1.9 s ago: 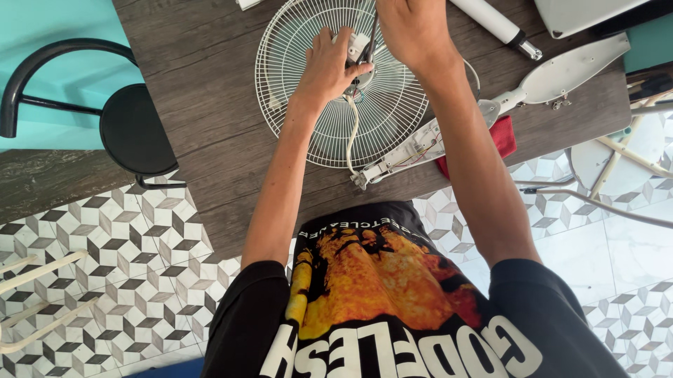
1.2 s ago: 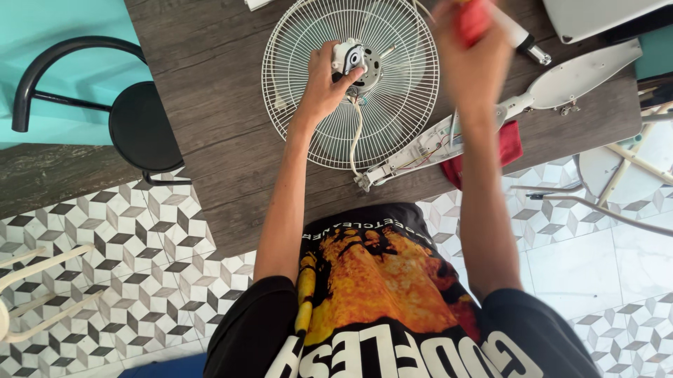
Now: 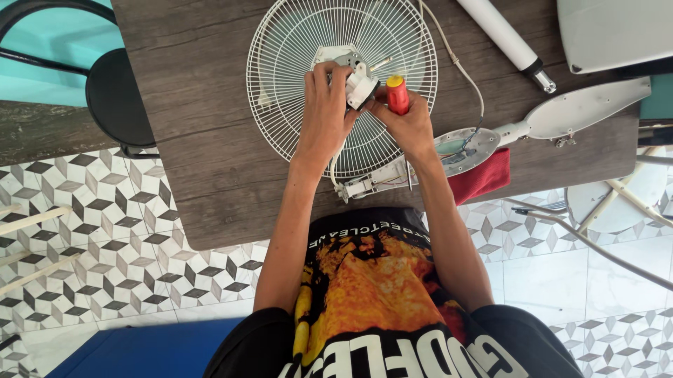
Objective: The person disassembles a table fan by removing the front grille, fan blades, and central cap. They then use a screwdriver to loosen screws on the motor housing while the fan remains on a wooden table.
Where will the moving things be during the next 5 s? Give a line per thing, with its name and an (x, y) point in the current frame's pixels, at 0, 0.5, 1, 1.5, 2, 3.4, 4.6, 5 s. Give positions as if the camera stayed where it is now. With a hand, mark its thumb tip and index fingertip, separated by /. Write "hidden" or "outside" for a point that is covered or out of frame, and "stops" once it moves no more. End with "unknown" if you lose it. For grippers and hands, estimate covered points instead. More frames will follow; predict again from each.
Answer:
red screwdriver with yellow cap: (399, 102) (400, 109) (404, 111) (413, 93) (410, 83) (401, 73) (398, 79) (391, 89)
white and black fan oscillation gearbox: (357, 86) (361, 98) (359, 101) (366, 80) (363, 74) (358, 69) (355, 75) (352, 76)
left hand: (362, 110)/(351, 70) (368, 124)/(352, 84) (373, 124)/(351, 86) (371, 102)/(359, 71) (359, 68)/(362, 59) (359, 62)/(355, 58) stops
right hand: (368, 103)/(371, 97) (382, 101)/(385, 92) (381, 102)/(386, 96) (387, 85)/(388, 81) (384, 86)/(384, 88) (379, 84)/(378, 85) (375, 91)/(377, 93) (367, 100)/(368, 98)

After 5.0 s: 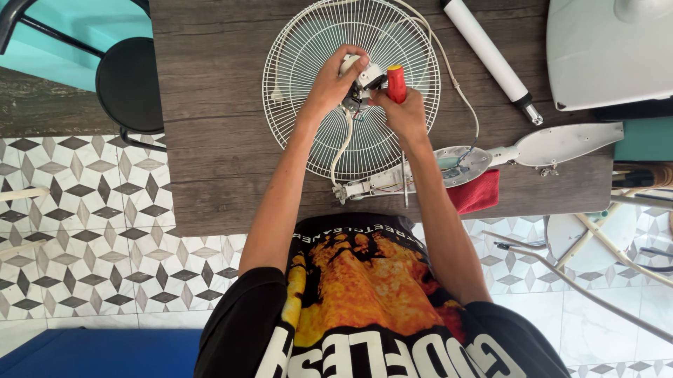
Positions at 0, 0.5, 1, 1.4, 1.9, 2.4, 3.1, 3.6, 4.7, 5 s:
red screwdriver with yellow cap: (397, 89) (403, 74) (394, 85) (386, 106) (358, 123) (357, 120) (360, 113) (365, 106) (428, 51) (389, 84)
white and black fan oscillation gearbox: (364, 73) (367, 69) (364, 81) (354, 93) (330, 95) (329, 92) (334, 87) (341, 77) (358, 67) (347, 71)
left hand: (368, 62)/(368, 62) (375, 89)/(371, 59) (369, 100)/(371, 69) (357, 107)/(359, 78) (333, 106)/(333, 81) (330, 102)/(327, 80) (337, 102)/(335, 77) (344, 94)/(344, 64) (363, 85)/(357, 49) (355, 91)/(347, 54)
right hand: (375, 96)/(375, 96) (378, 85)/(380, 90) (371, 97)/(376, 98) (363, 112)/(372, 107) (342, 120)/(342, 109) (341, 120)/(340, 108) (345, 111)/(346, 105) (348, 104)/(351, 96) (401, 50)/(401, 45) (371, 89)/(386, 92)

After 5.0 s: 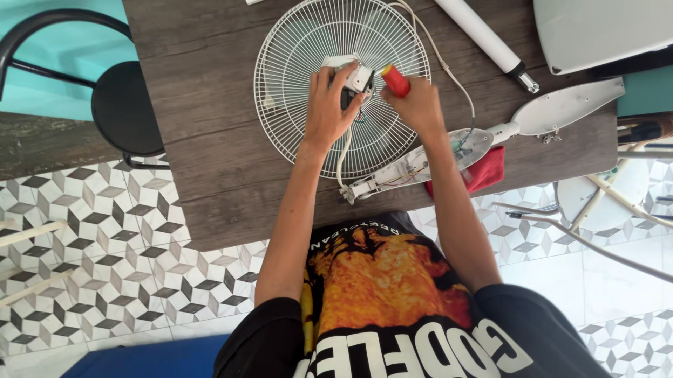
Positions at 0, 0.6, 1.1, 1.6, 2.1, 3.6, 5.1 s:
red screwdriver with yellow cap: (397, 84) (370, 101) (365, 102) (354, 109) (354, 111) (420, 83) (356, 76)
white and black fan oscillation gearbox: (356, 80) (338, 94) (334, 95) (336, 92) (335, 91) (336, 92) (336, 86)
left hand: (366, 97)/(355, 64) (345, 109)/(337, 79) (334, 111)/(335, 82) (336, 111)/(338, 79) (332, 109)/(338, 77) (344, 108)/(339, 78) (341, 104)/(337, 73)
right hand: (381, 92)/(395, 91) (355, 113)/(356, 112) (348, 113)/(353, 114) (348, 110)/(357, 105) (347, 111)/(354, 101) (413, 60)/(411, 78) (338, 72)/(350, 47)

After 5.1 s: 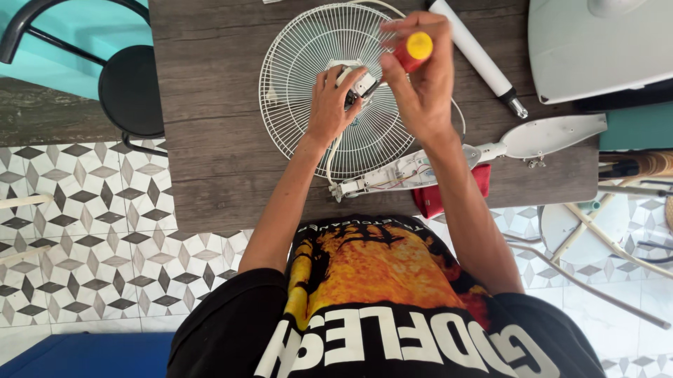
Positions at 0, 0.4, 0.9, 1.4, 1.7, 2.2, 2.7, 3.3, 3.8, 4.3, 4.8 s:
red screwdriver with yellow cap: (405, 59) (405, 54) (402, 58) (395, 54) (381, 52) (376, 49) (376, 47) (372, 51) (371, 51) (386, 53) (394, 54)
left hand: (361, 103)/(364, 71) (361, 101)/(363, 70) (360, 101)/(363, 71) (360, 103)/(362, 72) (362, 100)/(363, 70) (362, 98)/(365, 68) (364, 99)/(365, 69) (363, 99)/(365, 68) (365, 98)/(364, 66) (366, 99)/(344, 64) (368, 99)/(347, 70)
right hand: (390, 52)/(404, 31) (407, 39)/(423, 12) (387, 39)/(409, 22) (383, 35)/(400, 18) (386, 39)/(383, 20) (376, 38)/(371, 21) (388, 25)/(370, 20) (385, 35)/(366, 31) (381, 34)/(366, 30) (374, 39)/(375, 28) (375, 43)/(383, 27)

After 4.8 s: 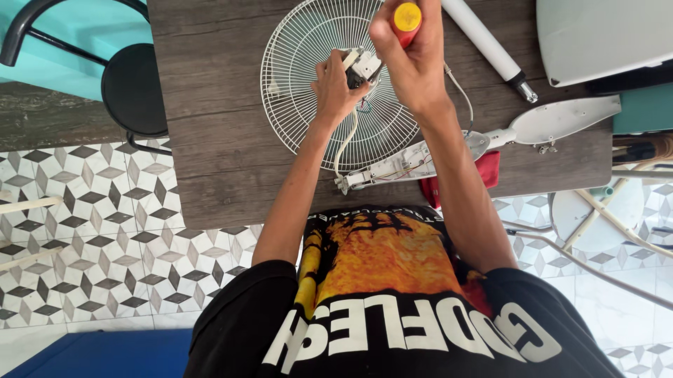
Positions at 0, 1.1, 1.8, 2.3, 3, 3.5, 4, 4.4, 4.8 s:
red screwdriver with yellow cap: (400, 34) (415, 34) (418, 40) (440, 56) (439, 56) (446, 58) (409, 83) (454, 89) (441, 58)
left hand: (371, 88)/(350, 58) (354, 79)/(350, 49) (345, 60)/(347, 42) (357, 72)/(350, 47) (353, 76)/(346, 43) stops
right hand: (380, 22)/(388, 6) (443, 1)/(434, 6) (443, 6)/(443, 13) (474, 23)/outside (478, 24)/outside (492, 23)/outside (384, 82)/(396, 71) (493, 42)/(478, 57) (520, 12)/(495, 28)

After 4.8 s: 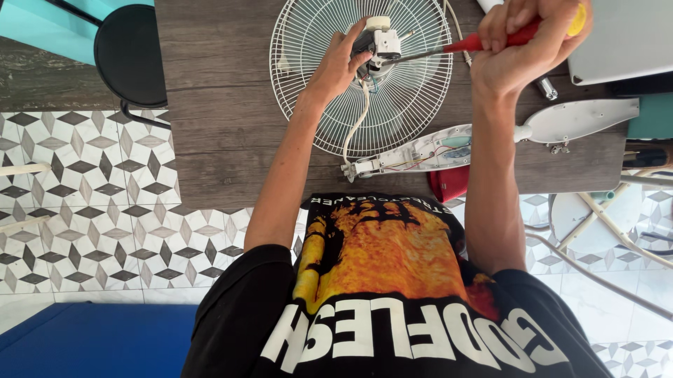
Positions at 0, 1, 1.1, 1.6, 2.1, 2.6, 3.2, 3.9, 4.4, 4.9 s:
red screwdriver with yellow cap: (473, 43) (468, 40) (470, 40) (469, 41) (467, 40) (472, 46) (476, 128) (456, 98) (447, 91) (444, 89)
white and black fan oscillation gearbox: (381, 42) (382, 43) (382, 43) (381, 44) (381, 43) (380, 45) (377, 50) (372, 44) (369, 39) (366, 40)
left hand: (371, 58)/(367, 22) (372, 58)/(369, 21) (371, 58)/(369, 22) (371, 59)/(368, 22) (377, 63)/(364, 25) (379, 66)/(364, 29) (375, 70)/(360, 35) (369, 64)/(354, 31) (367, 58)/(352, 27) (362, 57)/(348, 27)
right hand: outside/(537, 14) outside outside (562, 1)/outside (553, 3)/outside (499, 16)/(503, 19) (435, 91)/(421, 98) (416, 63)/(403, 72) (408, 56)/(396, 68) (406, 53)/(394, 63)

